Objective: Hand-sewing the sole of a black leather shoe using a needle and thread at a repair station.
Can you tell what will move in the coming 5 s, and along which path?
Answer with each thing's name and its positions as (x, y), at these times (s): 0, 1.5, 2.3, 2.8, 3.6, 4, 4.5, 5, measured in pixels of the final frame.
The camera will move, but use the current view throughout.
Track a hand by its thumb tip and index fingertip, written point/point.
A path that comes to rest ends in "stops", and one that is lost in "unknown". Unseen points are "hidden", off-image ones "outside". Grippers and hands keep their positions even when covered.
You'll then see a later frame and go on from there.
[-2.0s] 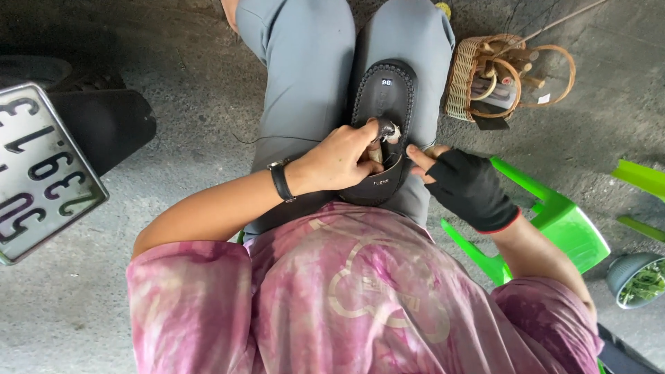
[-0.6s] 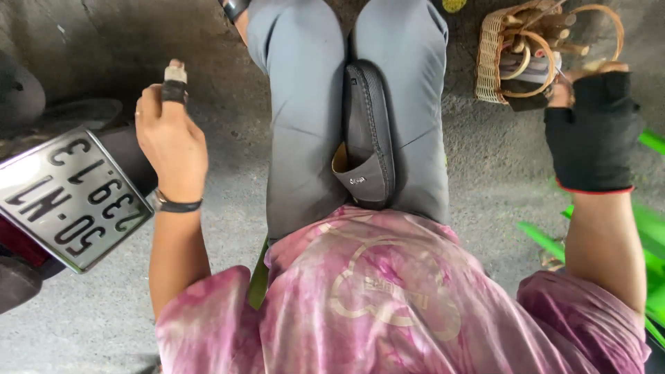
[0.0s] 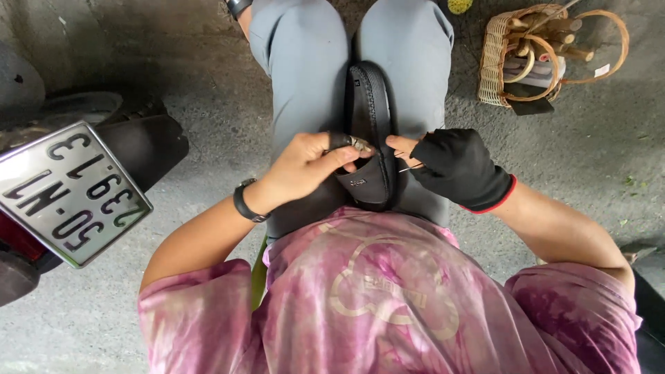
black leather slide sandal: (368, 133) (381, 129) (377, 137) (377, 137) (381, 141) (379, 142) (379, 139) (370, 133)
wooden-handled sewing awl: (416, 166) (406, 166) (404, 162) (444, 166) (423, 171) (418, 185) (432, 177) (502, 132)
black sewing thread: (384, 152) (309, 132) (299, 155) (298, 168) (292, 179) (293, 181) (292, 179) (308, 130)
left hand: (357, 152)/(366, 152) (405, 192)/(383, 132) (378, 166)/(380, 161) (382, 154)/(383, 138) (361, 153)/(363, 166) (360, 155)/(360, 169) (358, 153)/(358, 162) (124, 103)/(129, 86)
right hand: (410, 150)/(393, 137) (437, 167)/(393, 150) (402, 170)/(398, 145) (451, 178)/(419, 157) (409, 170)/(407, 156) (424, 172)/(412, 165) (410, 171)/(412, 171) (490, 128)/(482, 121)

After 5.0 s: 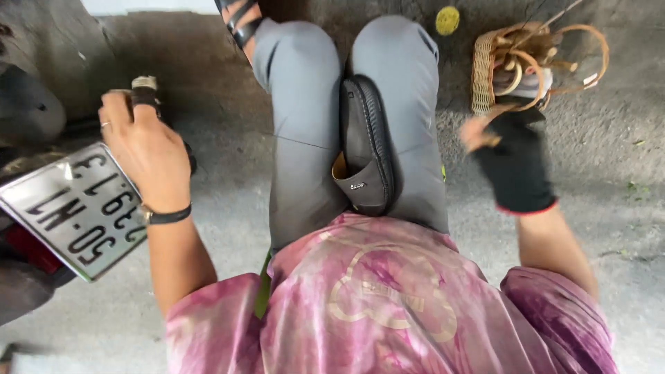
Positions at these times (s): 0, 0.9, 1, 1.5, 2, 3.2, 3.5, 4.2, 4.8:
black leather slide sandal: (366, 145) (367, 153) (367, 154) (367, 151) (373, 148) (373, 141) (392, 145) (403, 138) (384, 157)
wooden-handled sewing awl: (488, 139) (397, 172) (394, 176) (447, 156) (412, 164) (403, 169) (442, 158) (443, 166) (418, 174)
black sewing thread: (306, 143) hidden hidden hidden (306, 148) (303, 146) (292, 151) (297, 162) (291, 164)
left hand: (141, 124)/(146, 110) (373, 184)/(353, 169) (378, 185)/(352, 168) (283, 129)/(255, 143) (390, 199)/(369, 138) (400, 192)/(374, 139) (394, 212)/(362, 134) (405, 221)/(393, 159) (379, 198)/(372, 188)
right hand: (477, 136)/(469, 130) (392, 167)/(387, 154) (391, 169)/(381, 154) (439, 161)/(432, 143) (421, 164)/(393, 155) (410, 169)/(404, 160) (438, 165)/(431, 138) (441, 171)/(438, 151) (427, 180)/(411, 160)

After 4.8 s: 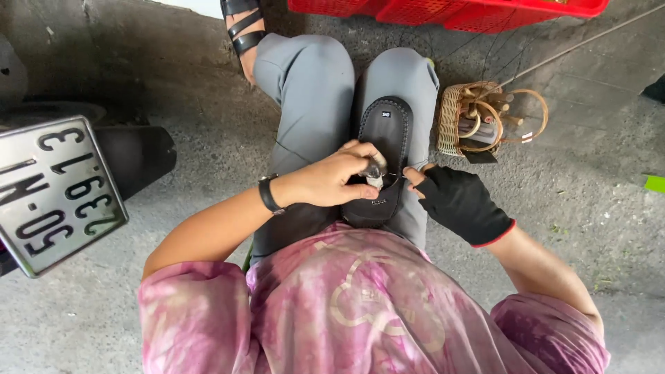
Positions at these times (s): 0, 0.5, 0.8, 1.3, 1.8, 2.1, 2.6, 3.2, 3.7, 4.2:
black leather slide sandal: (379, 161) (377, 158) (372, 161) (374, 160) (367, 160) (363, 157) (372, 149) (367, 155) (369, 151) (372, 155)
wooden-handled sewing awl: (409, 180) (407, 179) (409, 180) (426, 205) (418, 195) (479, 142) (402, 180) (394, 185) (412, 172) (405, 169)
black sewing thread: (296, 155) (294, 168) (294, 166) (417, 171) (286, 195) (314, 142) (303, 157) (288, 176) (311, 142) (302, 153)
left hand: (378, 195)/(369, 187) (381, 175)/(377, 168) (383, 195)/(382, 160) (353, 174)/(375, 164) (350, 173)/(349, 178) (205, 107)/(200, 112) (374, 163)/(375, 183) (379, 181)/(354, 172) (287, 112)/(278, 115) (382, 189)/(371, 148)
right hand: (416, 186)/(404, 166) (409, 185)/(402, 169) (413, 184)/(402, 171) (440, 216)/(401, 198) (406, 199)/(414, 203) (464, 141)/(464, 140) (406, 163)/(383, 150) (396, 170)/(380, 160) (409, 179)/(391, 157) (420, 169)/(390, 160)

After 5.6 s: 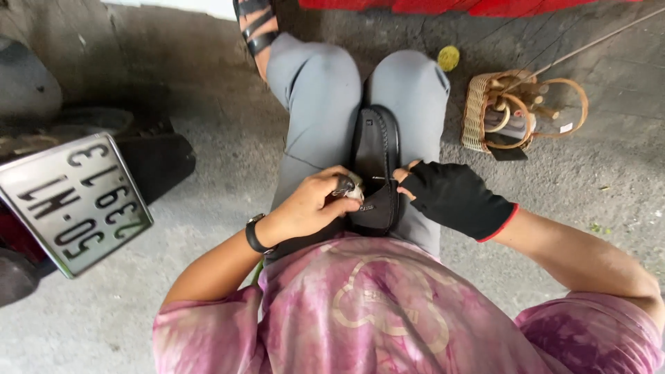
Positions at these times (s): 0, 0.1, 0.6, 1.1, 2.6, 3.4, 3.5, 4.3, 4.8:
black leather slide sandal: (376, 169) (377, 171) (376, 172) (383, 175) (359, 186) (355, 170) (356, 170) (357, 165) (337, 168)
wooden-handled sewing awl: (399, 181) (401, 183) (405, 182) (435, 189) (386, 228) (382, 182) (382, 181) (371, 177) (388, 180)
black sewing thread: (302, 161) (308, 165) (305, 163) (311, 167) hidden (286, 178) (329, 154) (277, 165) hidden
left hand: (363, 203)/(353, 196) (363, 205)/(368, 203) (377, 187)/(370, 170) (411, 209)/(405, 160) (363, 223)/(328, 145) (361, 207)/(345, 145) (348, 200)/(346, 149) (346, 200)/(349, 149) (335, 180)/(325, 165)
right hand: (402, 185)/(396, 167) (402, 184)/(394, 166) (410, 185)/(389, 169) (463, 195)/(432, 171) (373, 239)/(365, 203) (385, 185)/(382, 171) (389, 189)/(385, 177) (372, 185)/(348, 167) (383, 188)/(387, 155)

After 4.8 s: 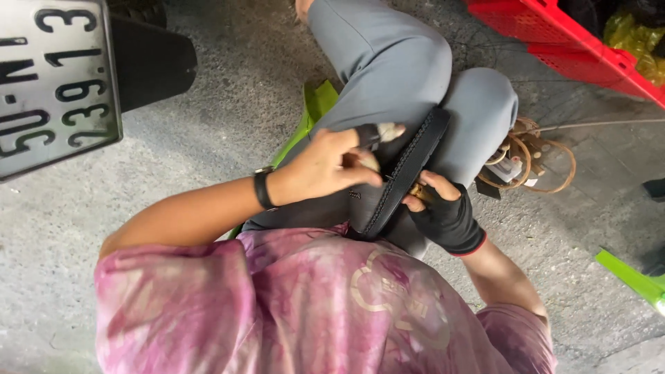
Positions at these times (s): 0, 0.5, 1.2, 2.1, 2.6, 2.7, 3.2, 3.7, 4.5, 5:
black leather slide sandal: (402, 173) (407, 180) (405, 178) (420, 182) (418, 183) (417, 181) (415, 178) (416, 182) (403, 174) (403, 174)
wooden-handled sewing awl: (420, 192) (418, 189) (422, 192) (436, 204) (436, 197) (426, 186) (438, 237) (503, 228) (418, 151) (436, 167)
black sewing thread: hidden hidden hidden hidden hidden hidden (342, 169) (462, 226) (370, 164) (379, 152)
left hand: (397, 185)/(389, 164) (376, 212)/(382, 204) (388, 189)/(384, 161) (409, 208)/(427, 166) (404, 204)/(426, 159) (405, 204)/(424, 157) (403, 206)/(424, 157) (408, 216)/(409, 150) (173, 64)/(193, 106) (342, 109)/(371, 86)
right hand: (410, 197)/(431, 167) (403, 195)/(418, 172) (413, 197)/(414, 174) (436, 215)/(431, 184) (419, 201)/(439, 168) (412, 194)/(431, 163) (430, 246)/(424, 222) (492, 228)/(492, 198) (402, 141)/(405, 142) (428, 182)/(429, 155)

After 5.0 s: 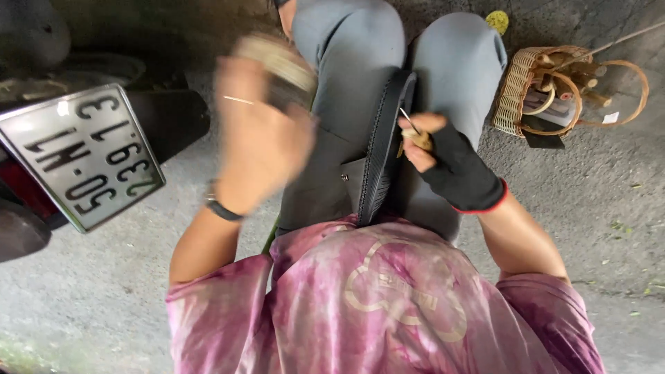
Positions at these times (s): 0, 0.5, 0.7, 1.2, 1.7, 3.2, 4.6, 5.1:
black leather slide sandal: (380, 149) (384, 143) (384, 142) (384, 144) (385, 144) (359, 140) (391, 145) (427, 139)
wooden-handled sewing awl: (417, 134) (424, 177) (439, 166) (424, 160) (417, 162) (421, 162) (426, 157) (461, 193)
black sewing thread: (335, 135) (314, 127) (411, 161) (313, 130) (314, 126) hidden (313, 138) hidden
left hand: (290, 108)/(300, 80) (384, 186)/(378, 109) (384, 187)/(373, 102) (382, 188)/(371, 107) (380, 188)/(372, 113) (330, 168)/(338, 161) (400, 175)/(388, 113) (418, 188)/(428, 149)
right hand: (413, 151)/(406, 124) (419, 176)/(414, 169) (435, 170)/(427, 150) (426, 165)/(407, 141) (425, 162)/(401, 146) (409, 169)/(417, 141) (425, 168)/(437, 126) (476, 175)/(455, 176)

